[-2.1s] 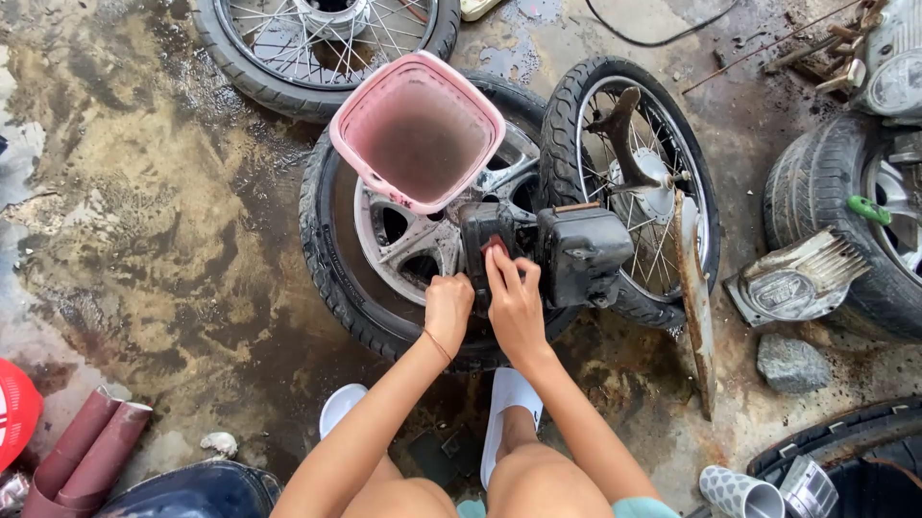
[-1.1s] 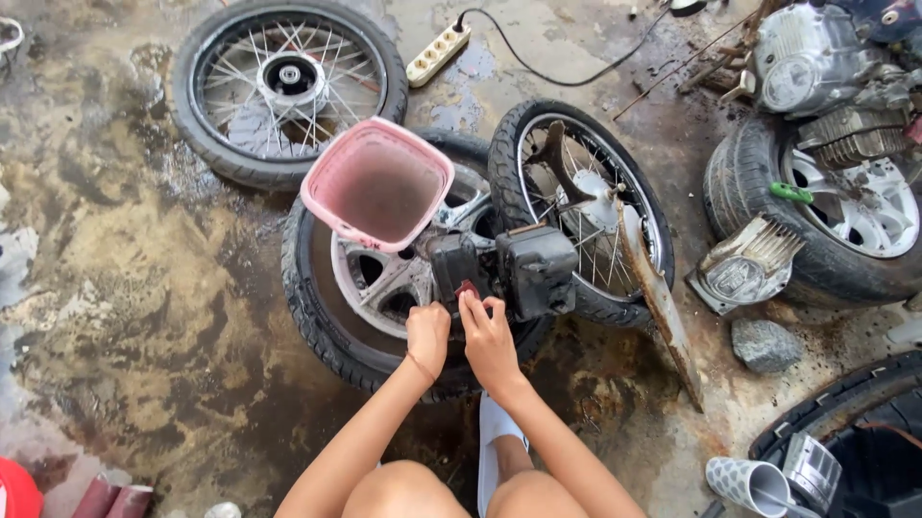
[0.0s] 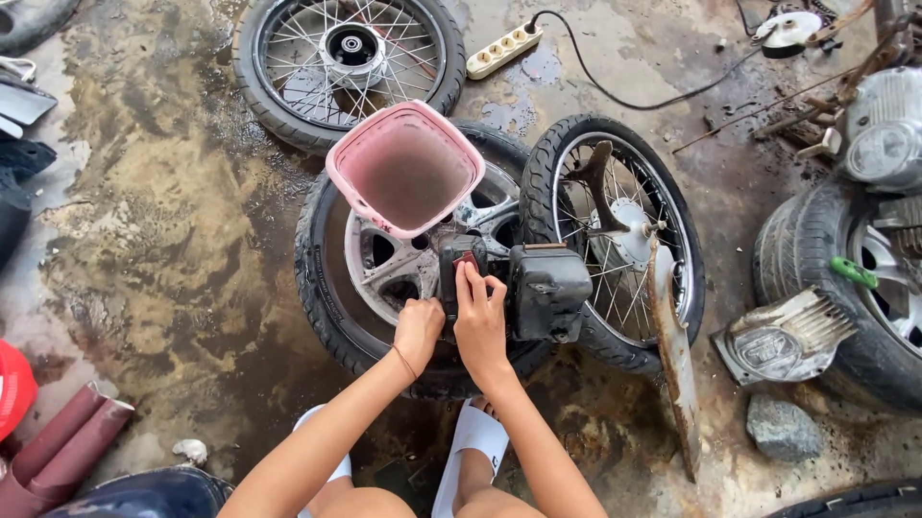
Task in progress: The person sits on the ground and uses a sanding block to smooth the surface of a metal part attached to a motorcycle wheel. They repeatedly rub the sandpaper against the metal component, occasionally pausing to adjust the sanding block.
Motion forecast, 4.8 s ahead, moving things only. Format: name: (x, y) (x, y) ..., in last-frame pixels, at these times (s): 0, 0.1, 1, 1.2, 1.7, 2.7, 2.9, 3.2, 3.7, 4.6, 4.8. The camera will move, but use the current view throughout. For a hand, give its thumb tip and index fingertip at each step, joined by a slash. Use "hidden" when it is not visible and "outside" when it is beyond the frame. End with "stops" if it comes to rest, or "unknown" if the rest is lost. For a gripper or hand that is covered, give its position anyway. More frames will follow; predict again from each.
small red sandpaper piece: (465, 262) (470, 269) (461, 281) (457, 248) (457, 237) (457, 258) (455, 237) (457, 298) (457, 249) (455, 250) (457, 299)
right hand: (484, 301)/(460, 267) (485, 307)/(463, 278) (469, 317)/(454, 288) (466, 286)/(448, 253) (465, 272)/(448, 244) (463, 291)/(446, 263) (460, 270)/(444, 243) (467, 330)/(450, 303) (461, 285)/(446, 257) (459, 283)/(445, 255) (464, 332)/(447, 305)

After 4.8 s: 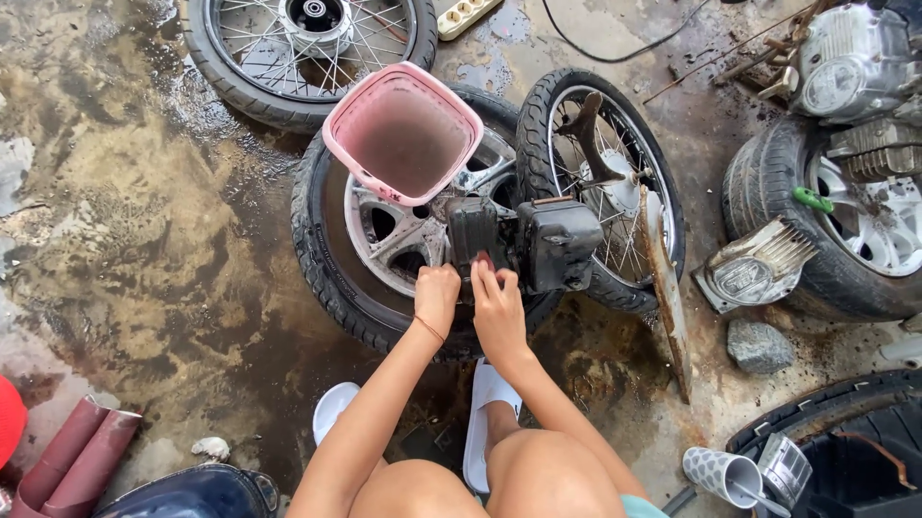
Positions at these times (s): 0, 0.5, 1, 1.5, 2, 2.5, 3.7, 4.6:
small red sandpaper piece: (483, 260) (475, 196) (482, 264) (471, 198) (483, 265) (476, 202) (483, 275) (484, 275)
right hand: (492, 292)/(474, 267) (481, 227)/(468, 202) (493, 295)/(473, 273) (476, 232)/(463, 206) (494, 299)/(476, 275) (487, 236)/(467, 209) (498, 307)/(476, 284) (496, 307)/(476, 285)

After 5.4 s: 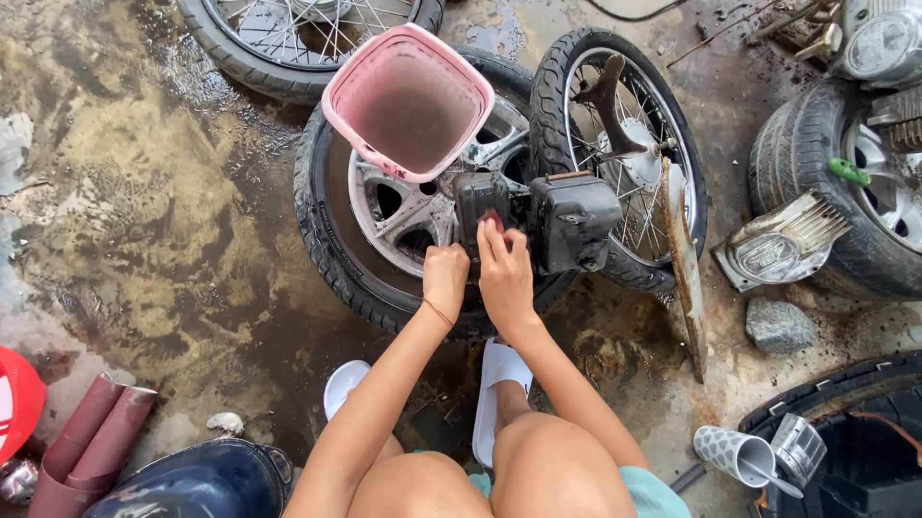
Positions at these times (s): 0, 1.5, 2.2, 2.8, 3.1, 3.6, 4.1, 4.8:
small red sandpaper piece: (491, 219) (491, 211) (493, 254) (491, 191) (497, 262) (489, 181) (496, 260) (492, 240)
right hand: (500, 250)/(481, 226) (501, 241)/(481, 217) (507, 286)/(486, 262) (500, 229)/(479, 199) (508, 300)/(489, 271) (495, 217)/(478, 187) (509, 296)/(488, 269) (503, 275)/(483, 248)

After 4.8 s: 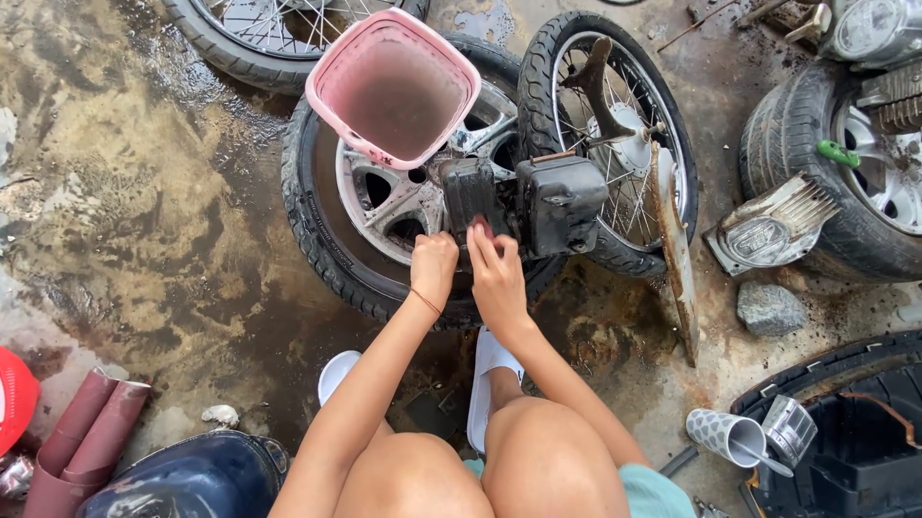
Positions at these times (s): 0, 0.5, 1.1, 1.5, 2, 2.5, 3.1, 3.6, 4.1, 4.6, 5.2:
small red sandpaper piece: (480, 224) (465, 171) (495, 229) (501, 199) (505, 200) (502, 193) (490, 174) (486, 163) (497, 191) (500, 191) (500, 181)
right hand: (491, 259)/(471, 232) (472, 202)/(454, 176) (515, 268)/(490, 233) (507, 236)/(492, 205) (509, 238)/(497, 207) (506, 234)/(495, 200) (493, 218)/(485, 178) (488, 199)/(482, 169) (497, 230)/(490, 198) (508, 235)/(494, 196) (508, 223)/(493, 189)

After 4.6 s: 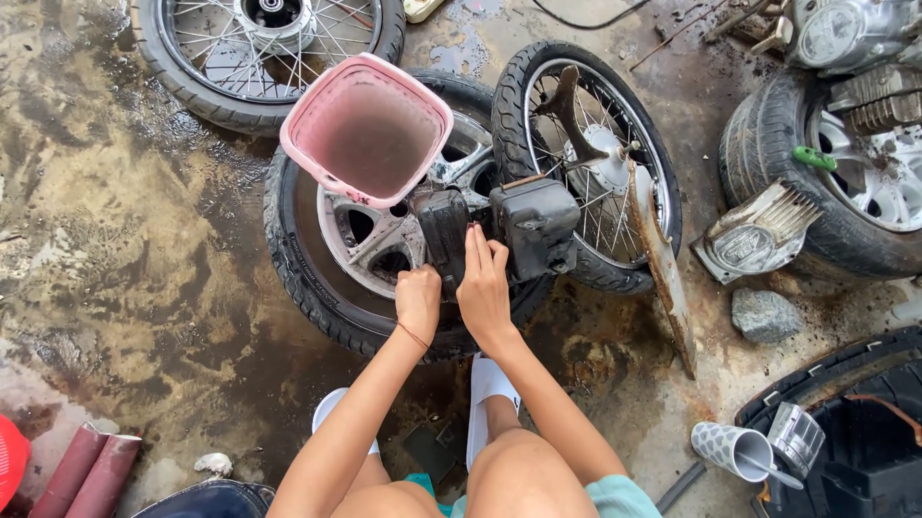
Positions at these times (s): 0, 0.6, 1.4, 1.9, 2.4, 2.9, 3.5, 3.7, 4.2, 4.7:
small red sandpaper piece: (474, 224) (473, 215) (471, 200) (475, 220) (480, 245) (381, 159) (461, 198) (474, 250) (473, 228) (478, 226)
left hand: (421, 280)/(426, 283) (421, 278)/(426, 284) (425, 277)/(430, 280) (425, 278)/(431, 283) (423, 277)/(429, 283) (433, 306)/(425, 271) (421, 305)/(399, 278) (425, 308)/(425, 272) (422, 282)/(424, 284) (425, 275)/(426, 278)
right hand: (486, 267)/(469, 230) (485, 256)/(467, 224) (487, 240)/(464, 210) (484, 260)/(468, 224) (485, 280)/(470, 254) (388, 164)/(382, 162) (468, 228)/(461, 207) (477, 281)/(469, 261) (483, 262)/(466, 236) (482, 263)/(470, 235)

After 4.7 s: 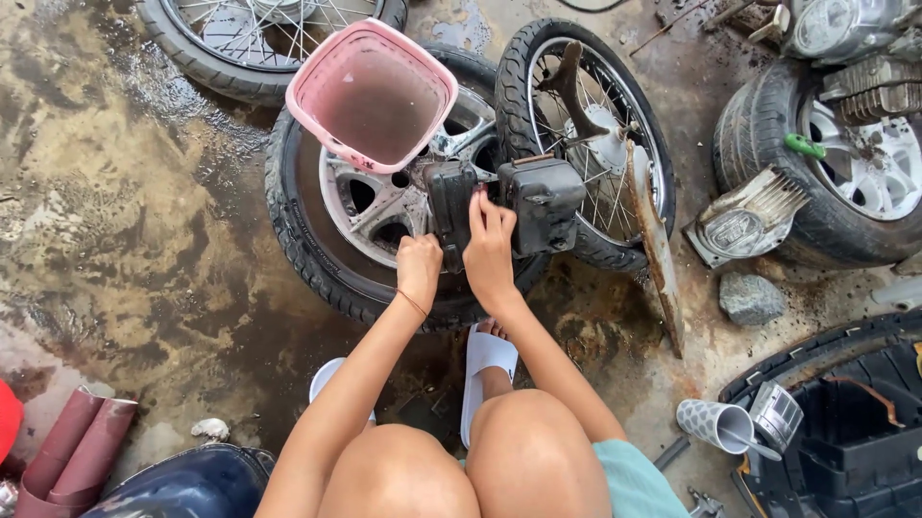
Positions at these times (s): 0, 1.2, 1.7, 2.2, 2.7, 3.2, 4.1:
small red sandpaper piece: (480, 189) (473, 191) (462, 199) (453, 220) (454, 183) (457, 178) (462, 232)
right hand: (483, 226)/(472, 196) (479, 229)/(467, 198) (473, 227)/(456, 206) (468, 252)/(446, 230) (465, 222)/(444, 194) (464, 214)/(446, 186) (475, 266)/(453, 243)

